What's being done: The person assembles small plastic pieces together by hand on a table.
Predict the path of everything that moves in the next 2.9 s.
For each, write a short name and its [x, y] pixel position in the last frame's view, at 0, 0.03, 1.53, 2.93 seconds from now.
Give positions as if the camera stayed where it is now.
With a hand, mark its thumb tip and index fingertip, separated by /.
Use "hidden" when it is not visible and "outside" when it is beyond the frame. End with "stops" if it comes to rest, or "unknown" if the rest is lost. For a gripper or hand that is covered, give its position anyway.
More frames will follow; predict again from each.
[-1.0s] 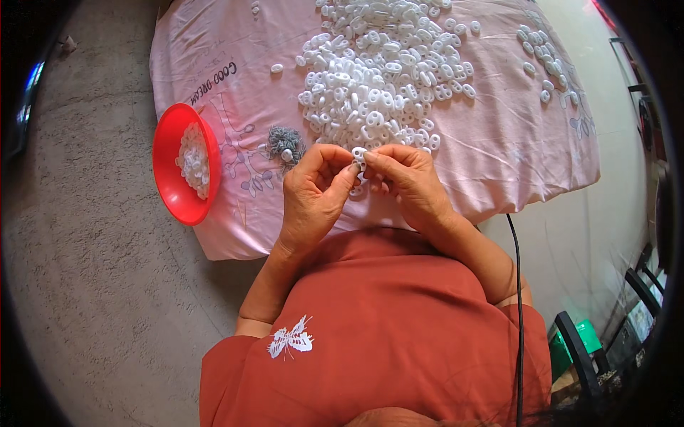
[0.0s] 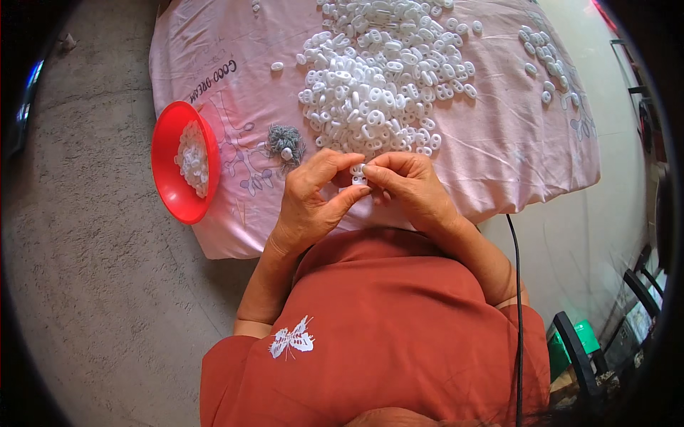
left hand: [364, 189]/[362, 158] [364, 189]/[362, 159] [364, 191]/[364, 169] [367, 192]/[363, 172]
right hand: [370, 168]/[362, 177] [370, 169]/[362, 178] [371, 178]/[366, 188] [370, 177]/[367, 192]

